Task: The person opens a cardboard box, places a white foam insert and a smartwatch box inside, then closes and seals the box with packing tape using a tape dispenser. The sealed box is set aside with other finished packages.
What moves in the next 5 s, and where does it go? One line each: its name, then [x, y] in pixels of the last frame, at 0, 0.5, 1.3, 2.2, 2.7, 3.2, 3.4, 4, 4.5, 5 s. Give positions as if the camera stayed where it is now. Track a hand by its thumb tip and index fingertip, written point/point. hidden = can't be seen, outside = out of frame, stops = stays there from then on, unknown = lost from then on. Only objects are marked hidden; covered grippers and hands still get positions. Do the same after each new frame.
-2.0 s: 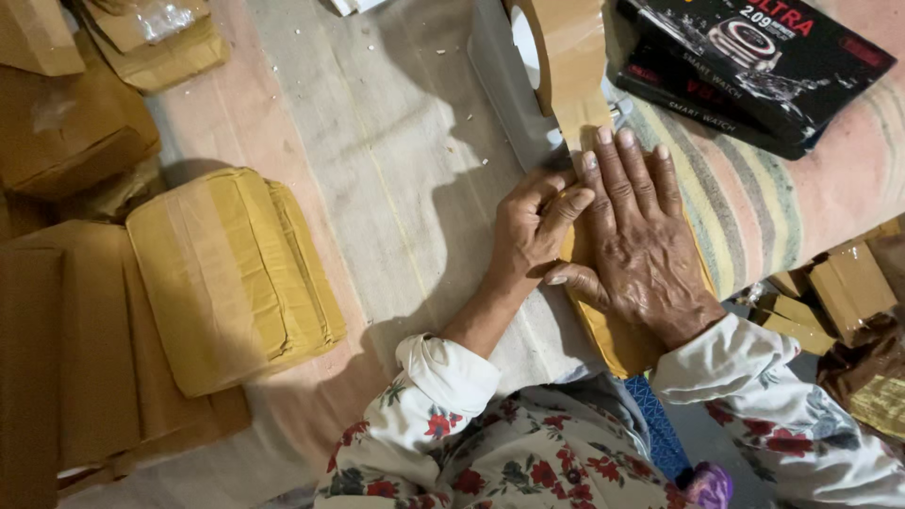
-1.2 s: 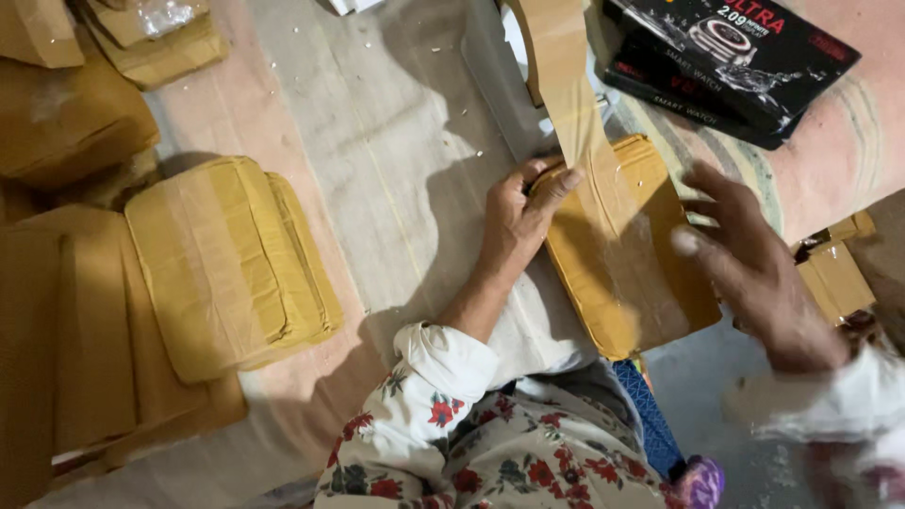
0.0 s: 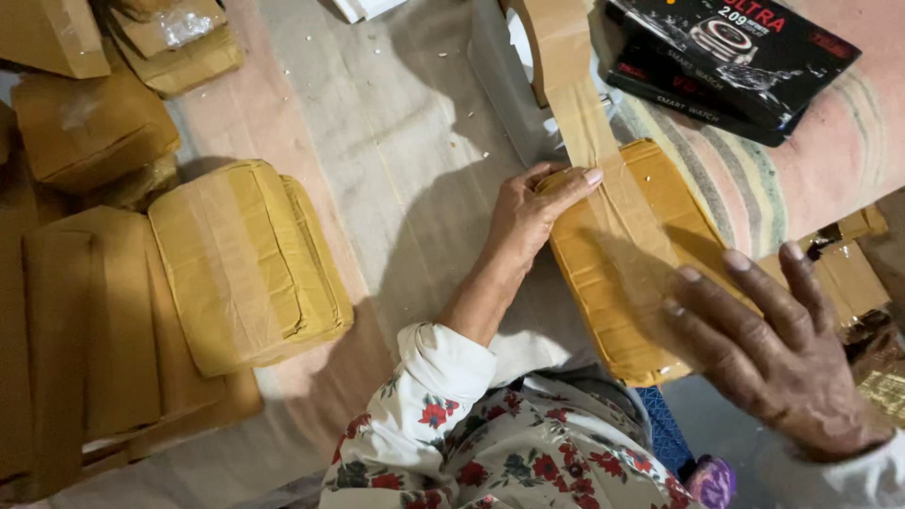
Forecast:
yellow-brown taped cardboard box: [636, 262] [718, 113] [656, 265] [639, 273] [694, 330] [656, 336] [658, 342] [663, 365] [661, 365] [656, 348]
left hand: [593, 178]/[587, 175] [530, 78]/[619, 123] [598, 185]/[608, 161] [522, 55]/[504, 121] [574, 25]/[560, 28] [575, 63]/[555, 57] [588, 58]/[567, 50] [575, 44]/[561, 36] [577, 72]/[519, 67] [682, 296]/[658, 301]
right hand: [687, 348]/[668, 304] [669, 303]/[646, 236] [739, 414]/[727, 308] [648, 253]/[633, 222] [702, 314]/[703, 271] [681, 343]/[685, 273] [680, 351]/[676, 287] [681, 376]/[684, 312] [682, 382]/[682, 312] [674, 372]/[678, 301]

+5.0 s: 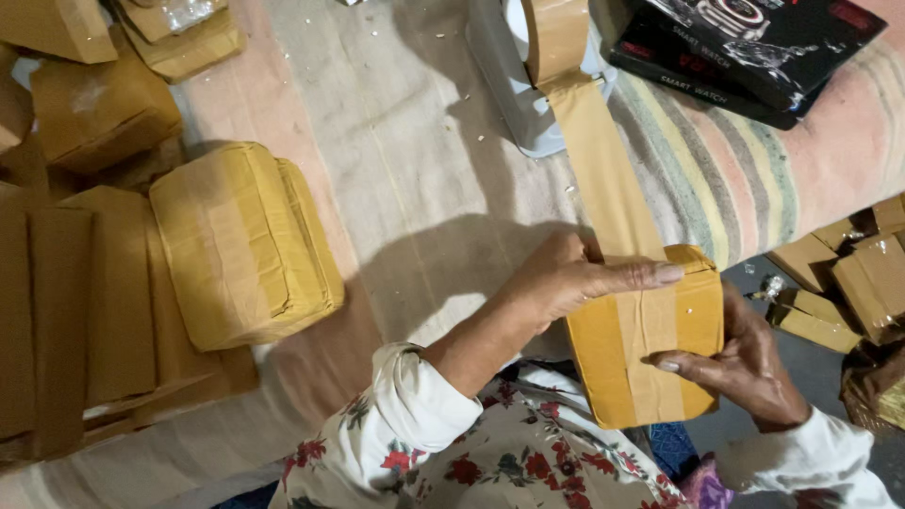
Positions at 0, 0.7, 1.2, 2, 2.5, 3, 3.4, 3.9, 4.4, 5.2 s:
yellow-brown taped cardboard box: [645, 336] [625, 308] [631, 215] [694, 204] [687, 235] [686, 262] [618, 275] [638, 277] [671, 255] [660, 246]
grey tape dispenser with brown tape roll: [543, 59] [543, 59] [543, 59] [543, 59] [543, 59] [561, 26] [567, 24] [573, 20] [568, 4] [560, 5]
left hand: [662, 282]/[644, 288] [626, 238]/[612, 264] [626, 125]/[630, 150] [689, 119]/[698, 148] outside/[564, 56] [619, 7]/[581, 21] [624, 16]/[604, 20] [627, 22]/[607, 16] [619, 18]/[595, 1] [584, 25]/outside
right hand: [668, 361]/[677, 288] [639, 333]/[663, 284] [642, 261]/[676, 184] [722, 160]/[683, 178] [715, 229]/[689, 200] [725, 171]/[681, 182] [697, 212]/[650, 208] [676, 213]/[633, 212] [682, 207]/[659, 174] [682, 204]/[656, 123]

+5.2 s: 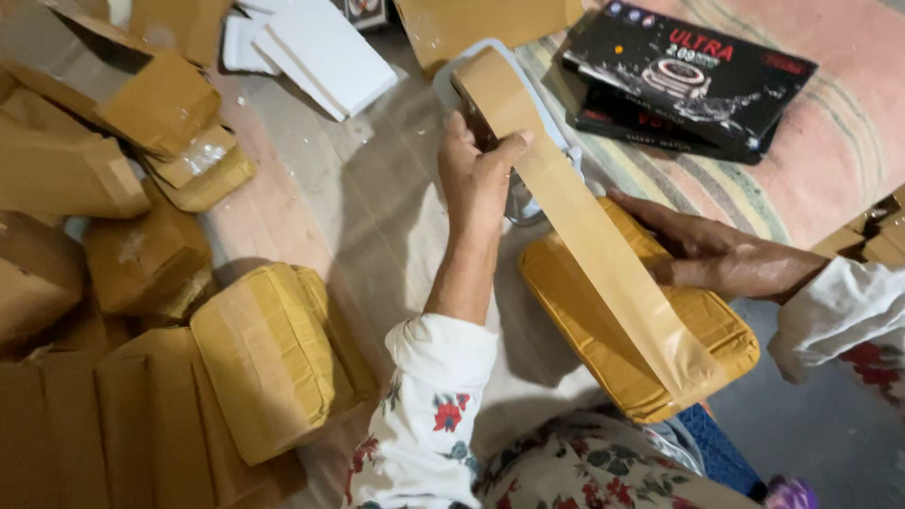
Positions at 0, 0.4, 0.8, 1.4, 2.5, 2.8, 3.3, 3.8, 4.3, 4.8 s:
yellow-brown taped cardboard box: [638, 311] [608, 300] [608, 304] [612, 309] [614, 295] [617, 296] [610, 290] [611, 287] [608, 288] [609, 296]
grey tape dispenser with brown tape roll: [503, 120] [488, 144] stops
left hand: [528, 132]/[498, 95] [542, 253]/[499, 241] [535, 260]/[506, 242] [501, 225]/[541, 222] [526, 234]/[541, 232] [562, 230]/[542, 231] [561, 227]/[534, 225] [551, 226]/[538, 227] [539, 225]/[536, 228] [553, 168]/[548, 205]
right hand: [647, 274]/[614, 195] [630, 269]/[613, 204] [641, 266]/[628, 227] [650, 267]/[634, 231] [663, 261]/[648, 232] [661, 263]/[648, 234] [638, 430]/[647, 329] [567, 370]/[571, 254] [553, 388]/[570, 272] [563, 395]/[581, 285]

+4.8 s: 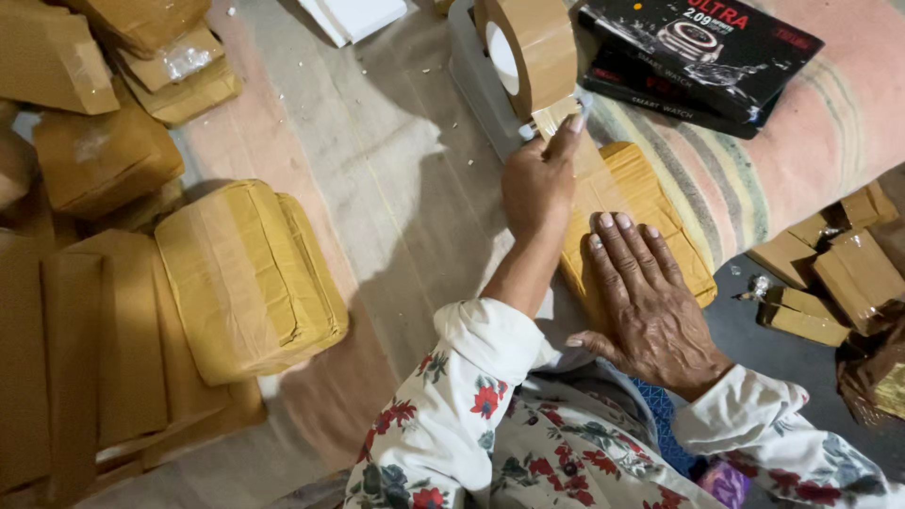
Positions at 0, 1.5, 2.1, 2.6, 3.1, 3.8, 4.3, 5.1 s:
yellow-brown taped cardboard box: [631, 243] [613, 261] [600, 265] [600, 265] [600, 265] [607, 272] [600, 272] [437, 210]
grey tape dispenser with brown tape roll: [520, 68] [520, 68] [501, 66] [490, 76] [500, 82] [520, 98] stops
left hand: [579, 115]/[565, 158] [575, 126]/[562, 177] [559, 134]/[552, 166] [560, 133]/[554, 157] [561, 134]/[554, 169] [568, 128]/[555, 170] [568, 136]/[553, 178] [402, 202]/[402, 184]
right hand: [568, 344]/[597, 236] [644, 314]/[639, 297] [478, 40]/[485, 3] [484, 51]/[496, 8] [515, 42]/[518, 12] [643, 324]/[638, 300] [626, 336]/[621, 302] [451, 263]/[442, 185]

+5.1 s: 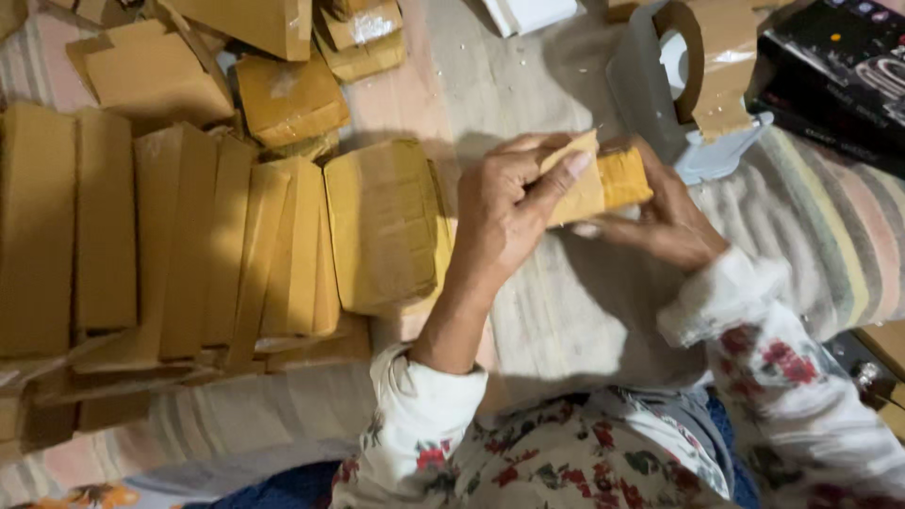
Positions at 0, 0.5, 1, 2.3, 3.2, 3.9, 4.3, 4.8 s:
yellow-brown taped cardboard box: [591, 184] [579, 225] [539, 190] [582, 207] [555, 247] [596, 239] [593, 230] [593, 268]
left hand: [583, 159]/[579, 147] [590, 218]/[585, 194] [506, 229]/[486, 200] [574, 308]/[553, 277] [441, 196]/[483, 179] [505, 187]/[498, 201] [513, 199]/[488, 168] [475, 274]/[500, 227]
right hand: [592, 235]/[598, 163] [610, 222]/[620, 209] [588, 229]/[600, 217] [688, 198]/[682, 179] [608, 336]/[641, 209] [645, 233]/[700, 203] [694, 187]/[678, 180] [708, 268]/[668, 244]

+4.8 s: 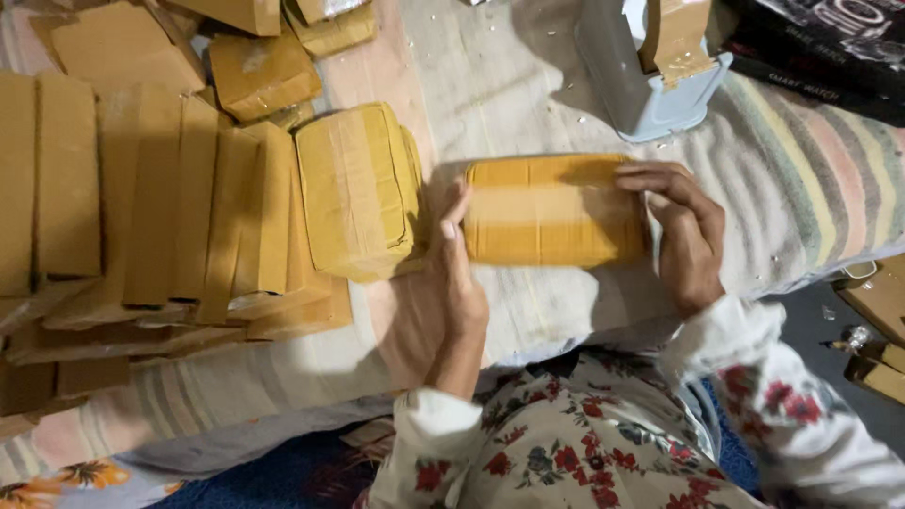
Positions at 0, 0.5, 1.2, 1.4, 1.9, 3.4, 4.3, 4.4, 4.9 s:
yellow-brown taped cardboard box: [554, 211] [559, 200] [559, 208] [540, 212] [531, 204] [570, 224] [552, 204] [552, 211] [549, 181]
left hand: [439, 217]/[464, 177] [402, 233]/[435, 184] [486, 188]/[486, 183] [467, 211]/[466, 197] [448, 222]/[444, 204] [420, 183]/[502, 177] [439, 204]/[471, 194] [471, 222]/[467, 173] [531, 255]/[484, 153]
right hand: [657, 197]/[621, 181] [452, 245]/[460, 182] [597, 205]/[632, 145] [537, 179]/[568, 114] [500, 158]/[517, 99] [712, 137]/[633, 192] [667, 139]/[630, 152] [655, 174]/[640, 154] [582, 240]/[619, 133]

